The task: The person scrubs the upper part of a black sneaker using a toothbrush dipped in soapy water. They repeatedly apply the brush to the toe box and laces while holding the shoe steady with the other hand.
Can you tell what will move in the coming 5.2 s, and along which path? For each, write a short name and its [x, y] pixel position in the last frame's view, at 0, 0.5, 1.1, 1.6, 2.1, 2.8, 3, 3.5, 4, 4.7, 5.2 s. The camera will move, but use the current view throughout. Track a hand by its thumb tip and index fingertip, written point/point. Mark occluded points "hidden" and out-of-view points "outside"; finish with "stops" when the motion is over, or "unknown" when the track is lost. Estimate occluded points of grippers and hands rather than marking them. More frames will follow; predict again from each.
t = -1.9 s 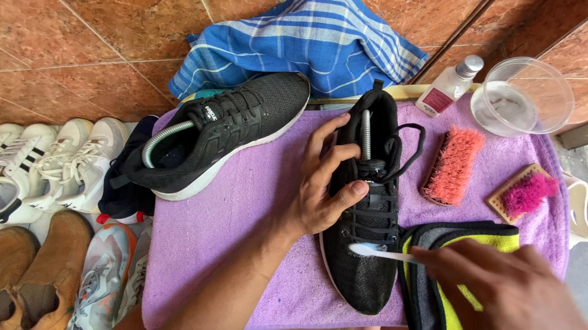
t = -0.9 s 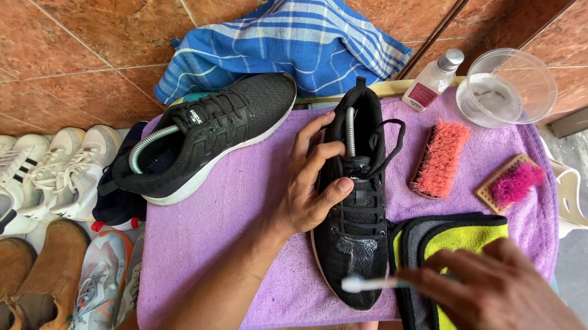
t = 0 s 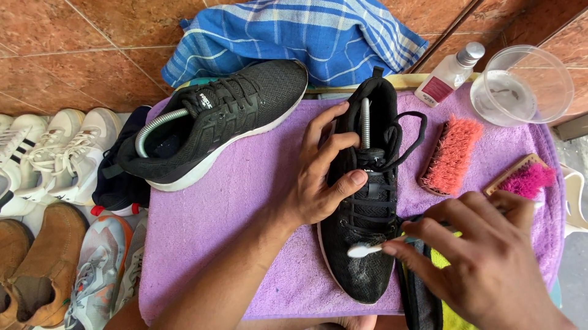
white and teal toothbrush: [418, 234] [419, 234] [425, 247] [435, 241] [511, 175] [587, 109] [570, 138] [504, 179] [428, 218] [429, 224] [425, 228]
right hand: [383, 254]/[407, 245] [378, 254]/[414, 253] [400, 263]/[429, 257] [405, 264]/[427, 256] unknown

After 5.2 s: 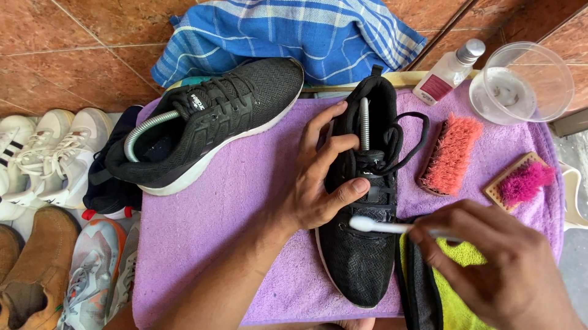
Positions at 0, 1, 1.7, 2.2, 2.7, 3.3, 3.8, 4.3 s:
white and teal toothbrush: [424, 231] [447, 221] [439, 240] [443, 244] [434, 237] [418, 249] [424, 240] [432, 234]
right hand: [416, 239]/[418, 234] [434, 240]/[435, 230] [430, 241]/[432, 236] [428, 250]/[430, 245] [414, 252]/[415, 246] [418, 256]/[414, 244] [414, 250]/[414, 243] [419, 248]/[418, 237]

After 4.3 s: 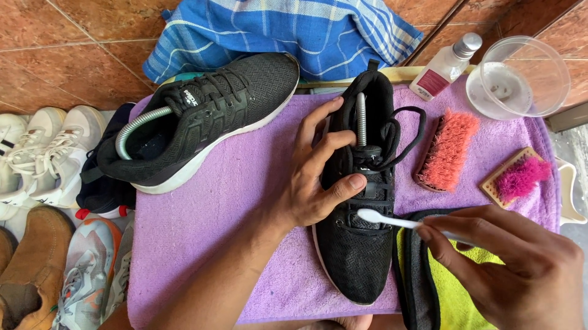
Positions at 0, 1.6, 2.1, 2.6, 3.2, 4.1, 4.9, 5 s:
white and teal toothbrush: [430, 229] [567, 122] [552, 99] [574, 110] [427, 243] [415, 249] [434, 247] [439, 248]
right hand: [417, 243]/[416, 233] [572, 129]/[569, 109] [571, 104]/[565, 98] [553, 161]/[551, 138] [445, 261]/[420, 236] [442, 260]/[416, 232] [455, 257]/[431, 237] [454, 262]/[427, 241]

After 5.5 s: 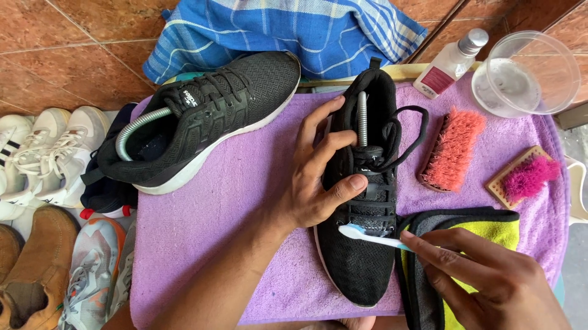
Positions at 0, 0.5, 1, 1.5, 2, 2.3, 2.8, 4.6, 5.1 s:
white and teal toothbrush: [409, 246] [417, 249] [435, 259] [395, 250] [417, 254] [420, 248] [435, 245] outside [522, 170]
left hand: [360, 181]/[360, 142] [362, 180]/[359, 142] [361, 180]/[361, 140] [361, 179]/[361, 141] [360, 180]/[361, 142] [361, 179]/[362, 142] [361, 179]/[361, 142] [343, 164]/[360, 139] [343, 162]/[362, 142]
right hand: [436, 268]/[409, 240] [444, 266]/[416, 241] [458, 273]/[427, 250] [424, 268]/[391, 240] [445, 267]/[418, 244] [449, 263]/[422, 241] [454, 256]/[429, 233] outside/[582, 150] [526, 177]/[525, 171]

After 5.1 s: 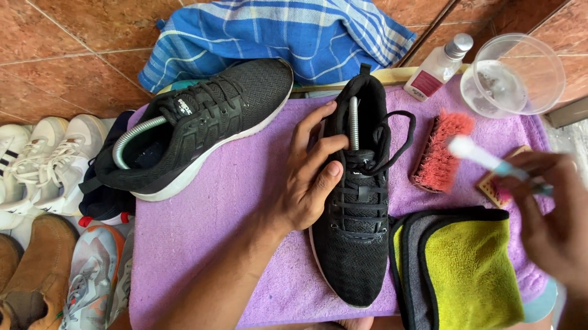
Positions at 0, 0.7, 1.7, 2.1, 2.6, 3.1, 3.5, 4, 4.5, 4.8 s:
white and teal toothbrush: [510, 171] [422, 205] [406, 205] [429, 190] [448, 193] [456, 195] [431, 201] [415, 184] [429, 184] [446, 178]
right hand: [513, 177]/[512, 172] [406, 212]/[417, 201] [384, 214]/[408, 203] [405, 199]/[422, 194] [423, 201]/[441, 197] [429, 204]/[444, 199] [415, 199]/[434, 191] [399, 183]/[418, 177] [410, 185]/[430, 177] [426, 177]/[438, 174]

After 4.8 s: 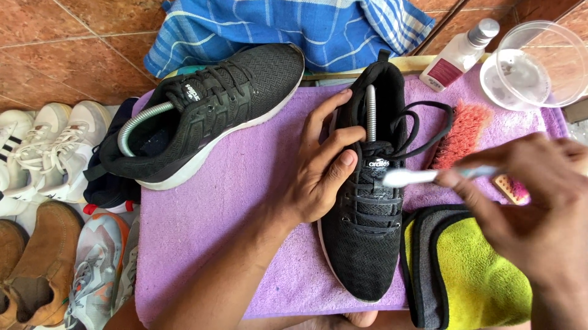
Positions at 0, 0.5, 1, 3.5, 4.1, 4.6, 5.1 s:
white and teal toothbrush: [464, 173] [462, 174] [463, 159] [565, 117] [463, 156] [464, 141] [461, 146]
right hand: [443, 171]/[456, 168] [437, 177]/[446, 172] [437, 168]/[444, 164] [578, 126]/[569, 120] [438, 167]/[453, 160] [430, 150]/[456, 144] [435, 153]/[451, 143]

